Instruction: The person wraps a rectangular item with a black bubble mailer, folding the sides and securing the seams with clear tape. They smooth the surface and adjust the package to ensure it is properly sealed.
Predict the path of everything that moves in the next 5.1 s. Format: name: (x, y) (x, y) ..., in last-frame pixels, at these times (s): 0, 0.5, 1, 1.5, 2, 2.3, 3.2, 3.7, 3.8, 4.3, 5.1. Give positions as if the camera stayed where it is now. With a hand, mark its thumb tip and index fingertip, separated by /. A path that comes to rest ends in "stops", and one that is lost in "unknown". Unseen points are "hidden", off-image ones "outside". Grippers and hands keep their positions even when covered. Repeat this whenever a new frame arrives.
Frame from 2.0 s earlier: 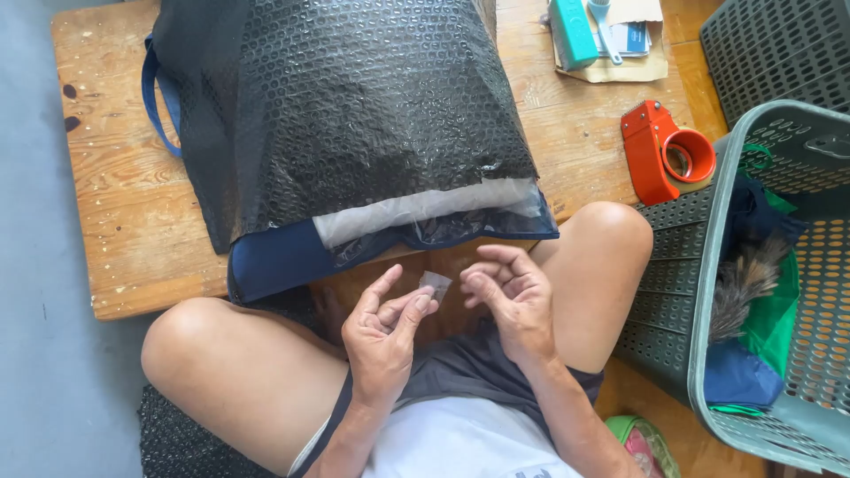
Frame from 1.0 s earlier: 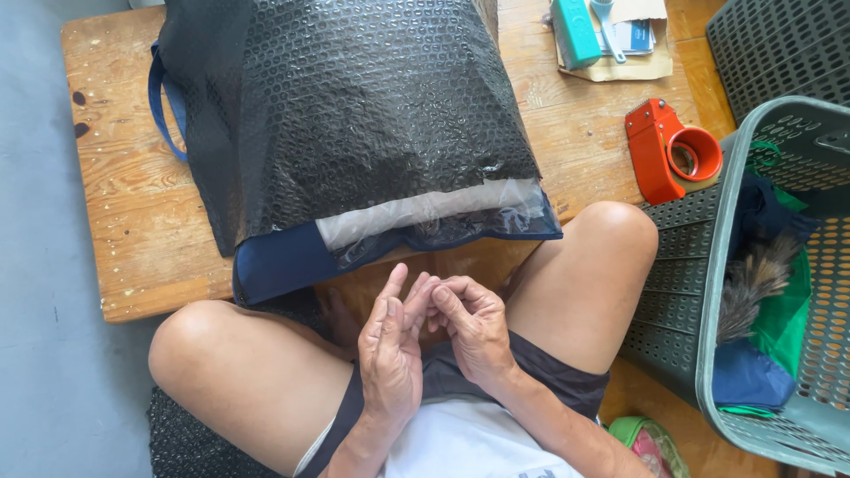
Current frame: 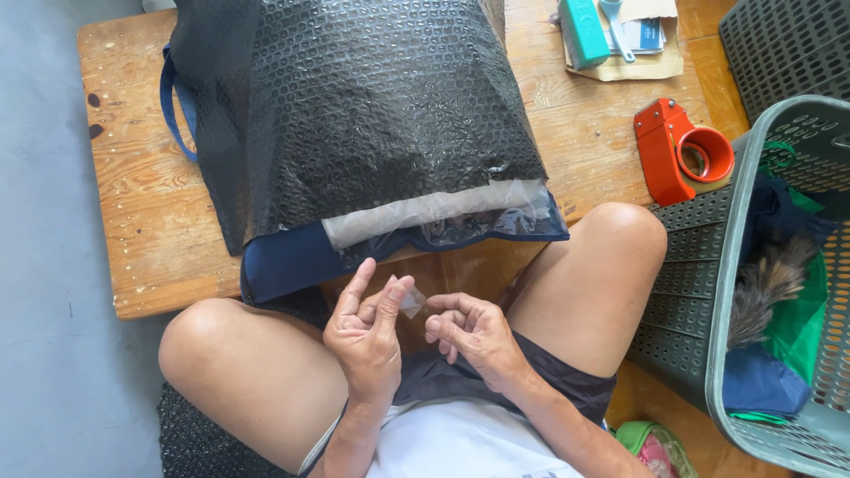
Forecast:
piece of clear tape: (412, 301) (422, 299) (430, 299) (431, 277) (426, 209) (418, 199) (414, 196) (414, 201) (414, 202) (414, 207) (419, 213)
black bubble wrap sheet: (364, 109) (364, 109) (364, 109) (364, 109) (349, 65) (344, 68) (352, 66) (355, 68) (356, 69) (358, 66) (357, 73)
left hand: (400, 287)/(371, 260) (411, 284)/(381, 257) (404, 263)/(370, 227) (435, 167)/(438, 156) (418, 170)/(429, 162) (412, 169)/(429, 164) (401, 157)/(434, 169) (423, 175)/(434, 169) (425, 176)/(432, 170) (425, 193)/(432, 169) (420, 197)/(423, 172)
right hand: (429, 322)/(424, 304) (433, 312)/(433, 319) (445, 312)/(444, 317) (446, 307)/(440, 292) (440, 245)/(436, 221) (433, 236)/(428, 216) (430, 228)/(424, 213) (429, 229)/(424, 215) (428, 228)/(423, 215) (428, 230)/(422, 217) (434, 246)/(430, 235)

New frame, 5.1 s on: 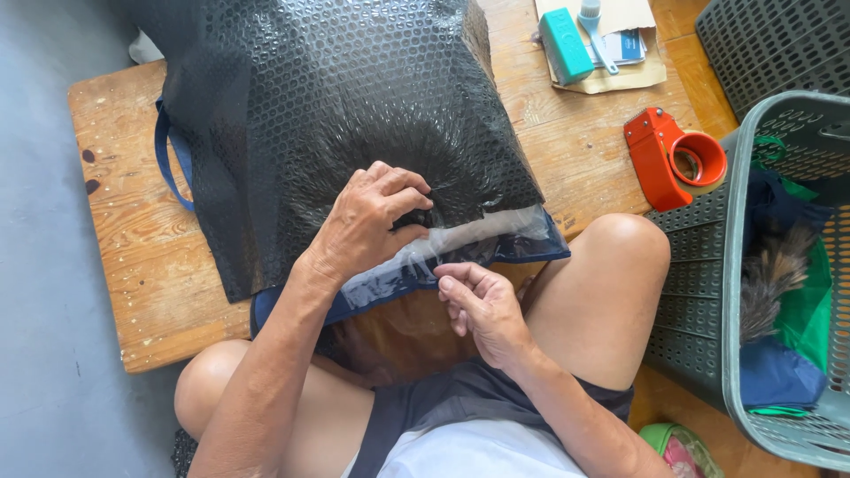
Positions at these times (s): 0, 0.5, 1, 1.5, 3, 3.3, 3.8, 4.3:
piece of clear tape: (425, 250) (421, 248) (412, 253) (407, 254) (416, 248) stops
left hand: (425, 231)/(426, 208) (433, 252)/(423, 178) (403, 234)/(413, 178) (405, 227)/(416, 180) (407, 236)/(417, 182) (405, 233)/(418, 181) (403, 232)/(418, 182) (409, 248)/(418, 182)
right hand: (443, 278)/(437, 267) (410, 229)/(452, 164) (410, 220)/(452, 169) (397, 244)/(453, 167) (431, 232)/(451, 173) (410, 224)/(451, 172) (416, 230)/(451, 174) (413, 245)/(451, 173)

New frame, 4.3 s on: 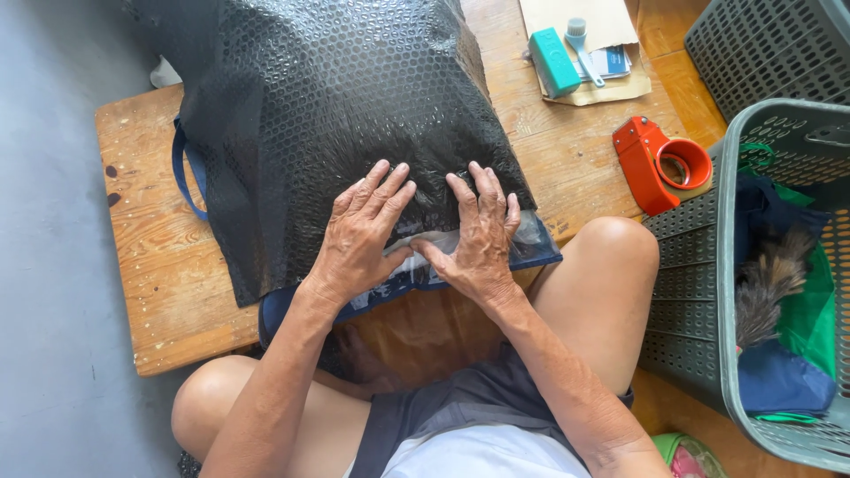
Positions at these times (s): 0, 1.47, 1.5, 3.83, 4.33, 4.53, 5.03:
black bubble wrap sheet: (353, 126) (343, 97) (343, 99) (338, 177) (395, 181) (371, 172) (392, 204)
pillow in navy and clear bag: (404, 272) (393, 266) (393, 267) hidden hidden (148, 223) (156, 238)
left hand: (408, 250)/(415, 186) (288, 155)/(252, 136) (279, 152)/(242, 141) (125, 401)/(88, 342) unknown
right hand: (411, 247)/(446, 177) (468, 130)/(490, 106) (467, 122)/(489, 100) unknown

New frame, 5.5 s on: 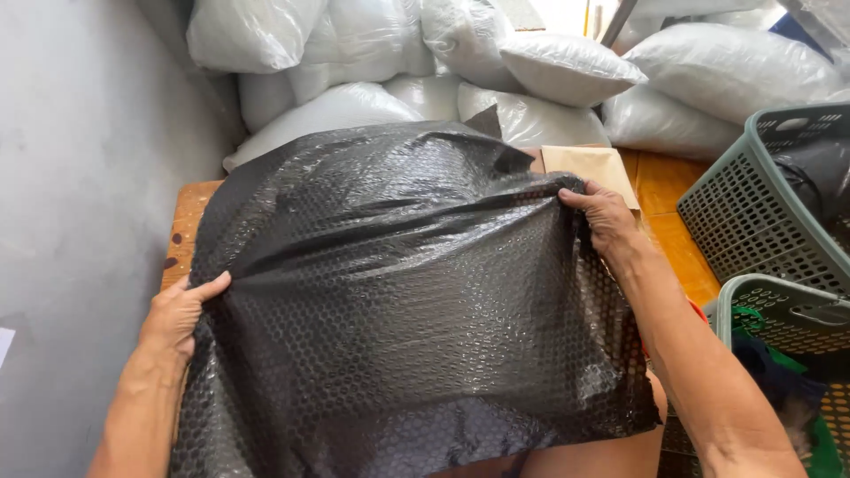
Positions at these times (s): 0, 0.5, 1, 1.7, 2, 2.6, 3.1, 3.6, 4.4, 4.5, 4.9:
black bubble wrap sheet: (412, 299) (402, 293) (398, 280) (364, 60) (429, 248) (405, 257) (395, 276) (410, 264) (377, 281) (383, 284) (391, 282)
pillow in navy and clear bag: hidden hidden hidden hidden (378, 264) (408, 447) stops
left hand: (231, 276)/(222, 274) (258, 198)/(255, 214) (299, 160)/(267, 183) unknown
right hand: (550, 197)/(563, 184) (493, 164)/(506, 172) (469, 160)/(483, 167) (567, 66)/(560, 78) (568, 314)/(552, 287) (623, 390)/(606, 361) (588, 322)/(578, 308) (531, 311)/(526, 299) (575, 330)/(577, 305) (575, 330)/(578, 307) (574, 334)/(574, 311)

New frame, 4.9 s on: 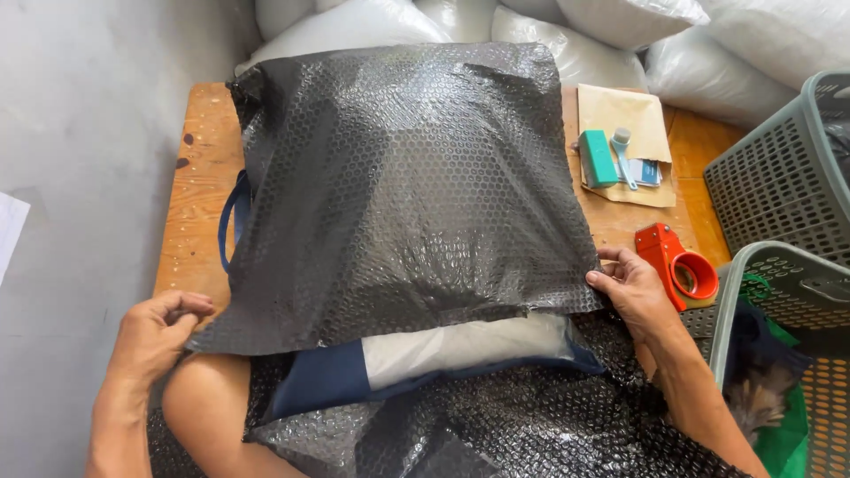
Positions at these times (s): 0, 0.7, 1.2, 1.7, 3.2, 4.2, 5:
black bubble wrap sheet: (412, 206) (408, 215) (408, 208) (393, 211) (409, 234) (429, 169) (414, 191)
pillow in navy and clear bag: (418, 358) (418, 358) hidden hidden (462, 338) (462, 260) (420, 272)
left hand: (194, 317)/(206, 308) (193, 102)/(206, 127) (250, 82)/(236, 96) (207, 66)/(197, 86) (455, 369)/(452, 308) (451, 299)/(455, 225) outside/(401, 393)
right hand: (589, 276)/(593, 254) (599, 90)/(592, 115) (558, 25)/(550, 63) (535, 48)/(541, 59) (471, 475)/(465, 391) (476, 434)/(468, 428) outside/(465, 476)

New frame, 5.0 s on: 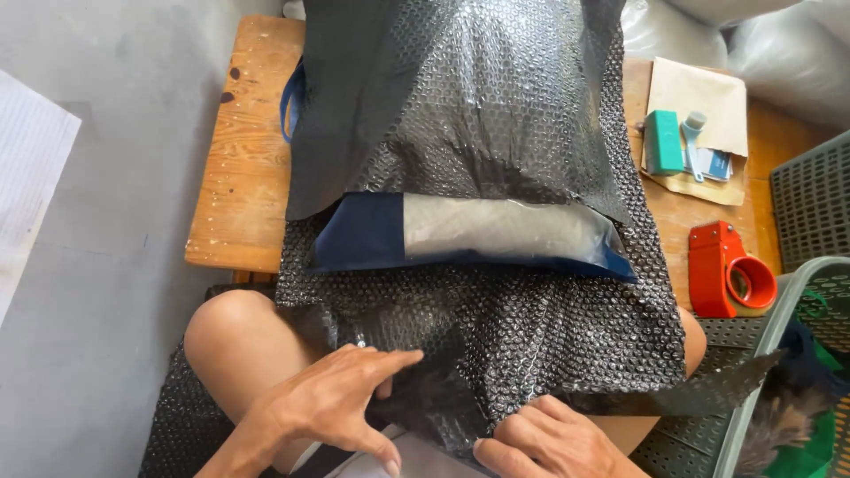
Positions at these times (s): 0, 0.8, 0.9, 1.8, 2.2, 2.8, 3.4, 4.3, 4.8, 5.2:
black bubble wrap sheet: (458, 153) (478, 140) (474, 134) (452, 153) (473, 138) (478, 145) (471, 147) (470, 144) (463, 143) (463, 133)
left hand: (395, 466)/(421, 354) (388, 366)/(389, 323) (392, 401)/(397, 364) (218, 144)/(209, 164) (280, 58)/(257, 86) (296, 64)/(259, 90) (285, 150)/(280, 153) (288, 140)/(272, 148) (264, 126)/(256, 124) (266, 116)/(253, 114)
right hand: (502, 460)/(482, 442) (554, 456)/(517, 424) (553, 428)/(530, 405) (533, 86)/(520, 68) (619, 67)/(652, 31) (665, 175)/(675, 168) (642, 168)/(632, 171) (614, 145)/(620, 139) (653, 138)/(659, 123) (667, 123)/(671, 113)

